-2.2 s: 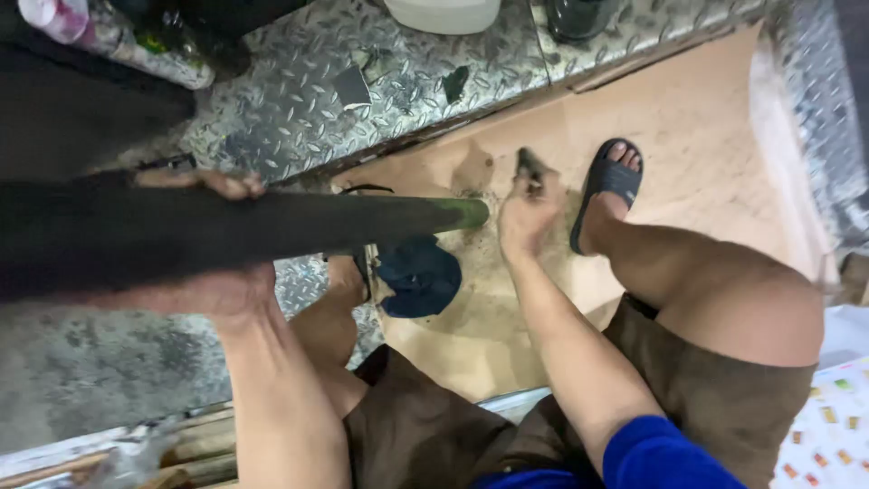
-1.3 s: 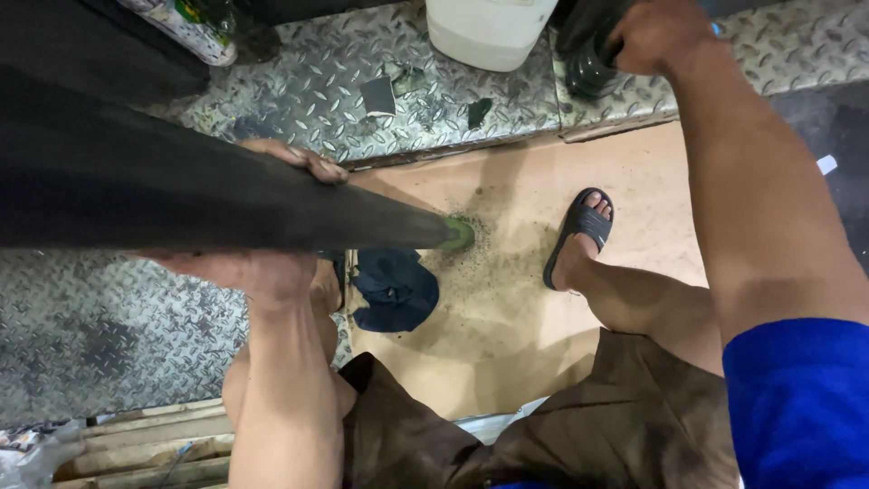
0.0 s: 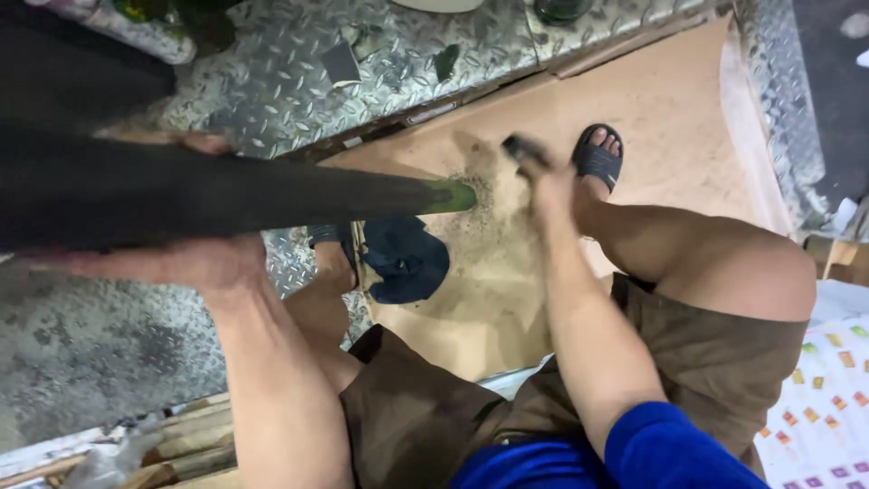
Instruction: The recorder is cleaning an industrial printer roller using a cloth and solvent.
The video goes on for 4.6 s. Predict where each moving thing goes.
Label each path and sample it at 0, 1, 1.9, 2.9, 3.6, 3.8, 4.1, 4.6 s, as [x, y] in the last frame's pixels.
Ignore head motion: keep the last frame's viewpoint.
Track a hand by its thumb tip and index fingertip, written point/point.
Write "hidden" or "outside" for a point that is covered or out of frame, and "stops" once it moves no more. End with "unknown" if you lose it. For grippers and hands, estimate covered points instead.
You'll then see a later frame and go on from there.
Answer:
long black roller with green tip: [224, 194] [248, 221] [261, 218] [258, 215] [254, 216] [270, 213] [257, 210] [249, 218]
small dark scrubbing cloth: [523, 151] [448, 210] [448, 217] [448, 211] [441, 212] [442, 207] [441, 203] [446, 212]
left hand: [68, 279]/[127, 154] [76, 303]/[183, 203] [113, 279]/[201, 190] [123, 286]/[197, 196] [103, 276]/[201, 197] [126, 276]/[217, 192] [93, 287]/[193, 193] [112, 285]/[201, 198]
right hand: [522, 157]/[523, 136] [456, 210]/[457, 206] [449, 221]/[450, 210] [449, 216]/[449, 206] [445, 216]/[443, 208] [442, 221]/[440, 212] [441, 212]/[451, 199] [452, 217]/[451, 210]

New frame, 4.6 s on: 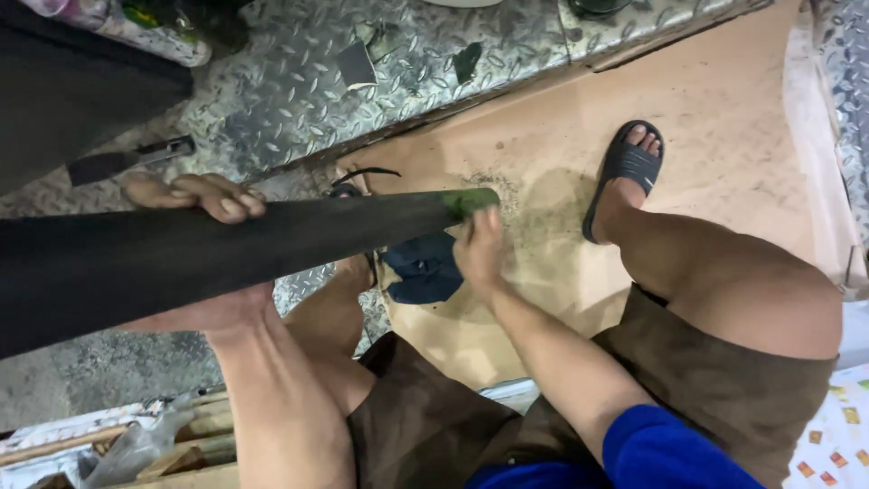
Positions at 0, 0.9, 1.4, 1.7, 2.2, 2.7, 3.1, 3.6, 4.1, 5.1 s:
long black roller with green tip: [244, 246] [235, 247] [243, 244] [244, 240] [247, 244] [250, 247] [257, 251] [259, 248] [263, 250] [245, 244]
small dark scrubbing cloth: [464, 217] [476, 215] [463, 214] [454, 220] [460, 216] [464, 217] [474, 216] [475, 220] [486, 205] [471, 213]
left hand: [97, 325]/[193, 226] [85, 331]/[181, 229] [82, 334]/[185, 224] [87, 328]/[187, 221] [93, 326]/[184, 231] [91, 328]/[186, 227] [124, 325]/[187, 236] [126, 326]/[187, 228] [144, 330]/[201, 230] [97, 323]/[190, 223]
right hand: [470, 223]/[470, 216] [471, 221]/[471, 205] [468, 225]/[457, 205] [456, 225]/[453, 212] [465, 221]/[468, 214] [466, 219]/[465, 211] [479, 216]/[479, 215] [476, 219]/[485, 209] [487, 213]/[489, 206] [472, 214]/[475, 204]

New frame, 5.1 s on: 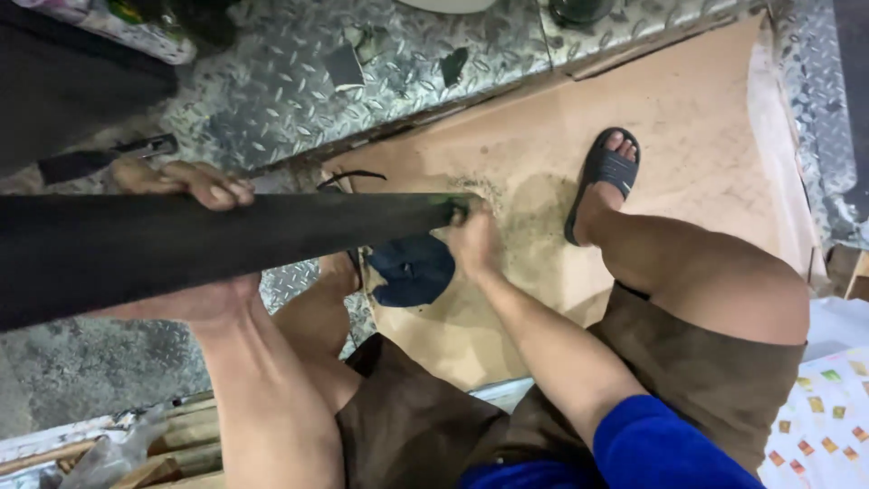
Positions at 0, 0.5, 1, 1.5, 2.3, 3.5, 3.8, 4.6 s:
long black roller with green tip: [235, 236] [225, 242] [236, 232] [245, 239] [79, 266] [97, 259] [120, 243] [255, 249]
small dark scrubbing cloth: [459, 213] [439, 221] [466, 213] [454, 222] outside outside outside [470, 214]
left hand: [81, 315]/[179, 215] [83, 309]/[189, 214] [92, 280]/[200, 212] [142, 237]/[193, 215] [76, 245]/[170, 219] [57, 263]/[173, 215] [28, 262]/[184, 203] [108, 240]/[171, 242]
right hand: [459, 214]/[462, 204] [437, 224]/[438, 217] [469, 213]/[466, 203] [455, 226]/[452, 209] outside outside outside [473, 211]/[471, 201]

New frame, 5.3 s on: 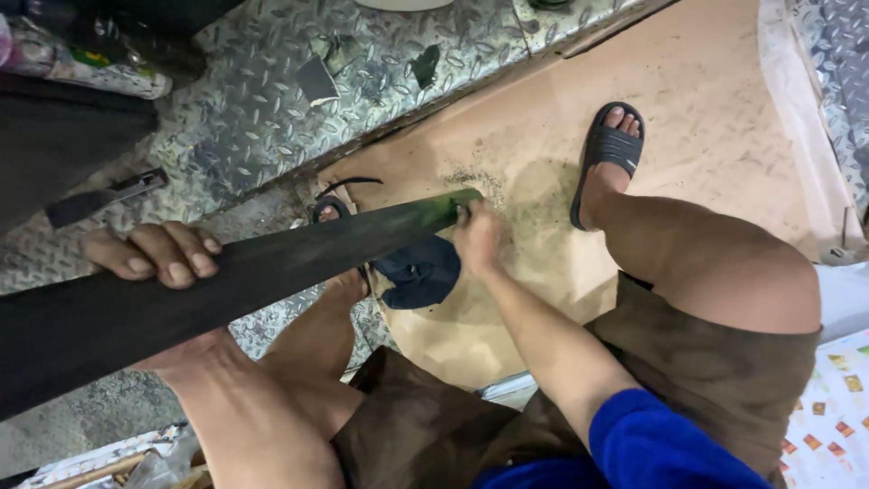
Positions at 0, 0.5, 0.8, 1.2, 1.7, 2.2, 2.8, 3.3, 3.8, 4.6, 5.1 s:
long black roller with green tip: [234, 281] [231, 280] [232, 286] [237, 282] [230, 287] [229, 286] [228, 282] [220, 280] [214, 274] [193, 287] [208, 282]
small dark scrubbing cloth: [462, 213] [448, 212] [452, 214] [456, 215] [464, 210] [459, 212] [447, 217] [445, 218] [435, 219] [446, 214] [430, 220]
left hand: [87, 295]/[151, 286] [95, 284]/[153, 289] [101, 278]/[150, 286] [103, 272]/[158, 283] [106, 270]/[163, 280] [106, 274]/[164, 284] [107, 264]/[166, 280] [98, 253]/[161, 271] [89, 242]/[157, 264] [89, 260]/[162, 271] [102, 261]/[165, 278]
right hand: [459, 208]/[463, 209] [450, 210]/[457, 202] [460, 216]/[464, 206] [457, 212]/[465, 211] [463, 209]/[467, 207] [461, 210]/[469, 204] [454, 216]/[458, 211] [442, 219]/[446, 213] [439, 222]/[445, 215] [442, 222]/[441, 214] [431, 228]/[427, 220]

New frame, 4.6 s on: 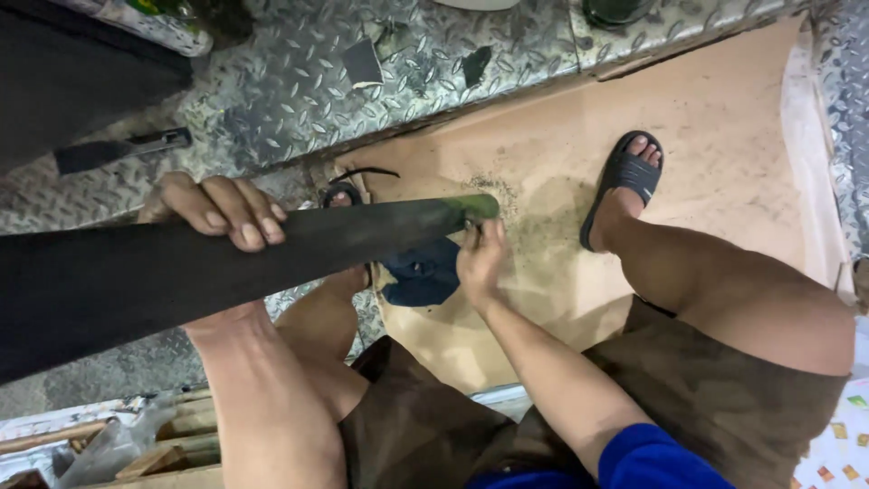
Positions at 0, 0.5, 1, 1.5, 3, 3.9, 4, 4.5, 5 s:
long black roller with green tip: [247, 258] [258, 256] [257, 256] [256, 248] [250, 267] [261, 267] [251, 281] [251, 282] [247, 302]
small dark scrubbing cloth: [472, 220] [457, 224] [469, 223] [451, 231] [461, 215] [434, 221] [449, 220] [423, 218] [417, 233]
left hand: [154, 217]/[219, 238] [161, 219]/[217, 245] [147, 208]/[205, 235] [139, 241]/[210, 230] [166, 227]/[217, 249] [159, 233]/[229, 264] [159, 248]/[226, 279] [174, 264]/[217, 291] [154, 274]/[239, 309]
right hand: [468, 227]/[468, 219] [457, 232]/[454, 223] [466, 231]/[463, 226] [452, 237]/[449, 229] [460, 223]/[458, 217] [439, 237]/[439, 229] [451, 231]/[448, 220] [441, 226]/[446, 208] [430, 247]/[419, 237]

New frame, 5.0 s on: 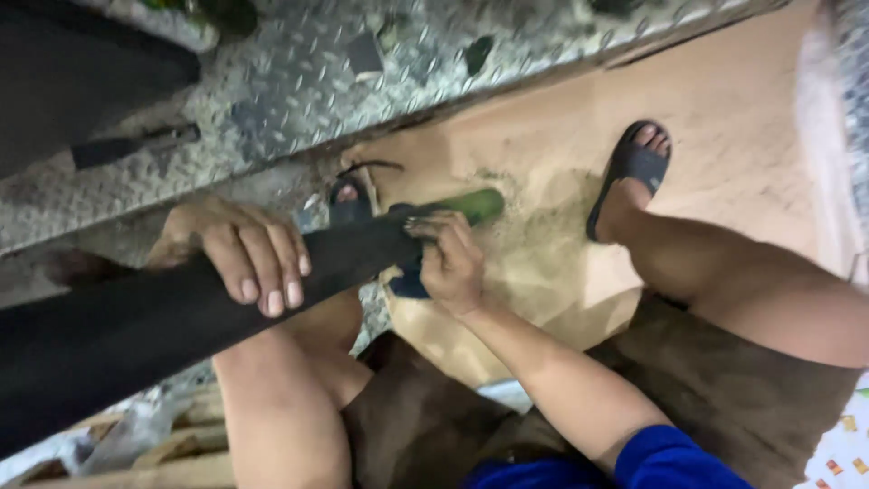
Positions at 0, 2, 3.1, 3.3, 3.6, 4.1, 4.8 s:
long black roller with green tip: [251, 289] [204, 296] [200, 292] [219, 281] [244, 278] [243, 275] [220, 280]
small dark scrubbing cloth: [418, 225] outside [601, 2] [491, 174] [428, 230] [410, 237] [399, 239]
left hand: [163, 262]/[243, 296] [160, 237]/[256, 274] [173, 226]/[243, 262] [178, 230]/[242, 259] [183, 225]/[246, 255] [182, 221]/[247, 262] [172, 228]/[238, 270]
right hand: [432, 238]/[420, 229] outside [578, 48]/[561, 21] [486, 192]/[483, 151] [427, 241]/[413, 220] [430, 245]/[416, 226] [413, 251]/[405, 233]

